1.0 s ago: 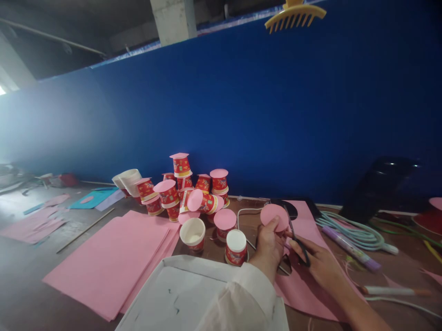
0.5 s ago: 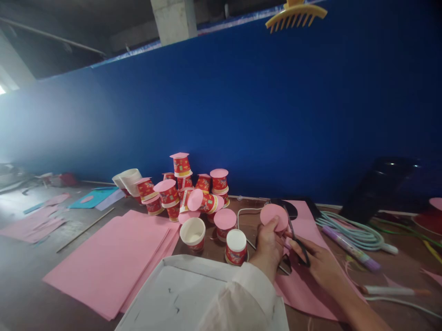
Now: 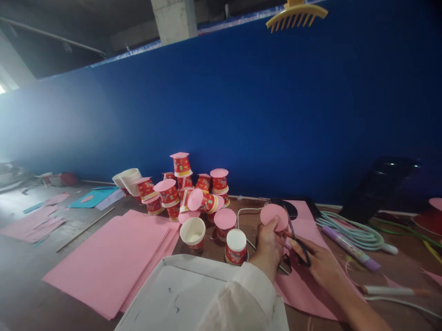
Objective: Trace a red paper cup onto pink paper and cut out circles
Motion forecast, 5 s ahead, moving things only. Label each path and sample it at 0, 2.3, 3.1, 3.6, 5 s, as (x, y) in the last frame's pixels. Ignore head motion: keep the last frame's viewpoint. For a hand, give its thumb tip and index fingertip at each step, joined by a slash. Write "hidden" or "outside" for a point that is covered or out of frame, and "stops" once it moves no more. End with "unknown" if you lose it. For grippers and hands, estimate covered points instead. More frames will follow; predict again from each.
right hand: (291, 247)/(285, 241) (292, 243)/(285, 237) (293, 240)/(287, 236) (295, 237)/(289, 241) (294, 238)/(297, 252)

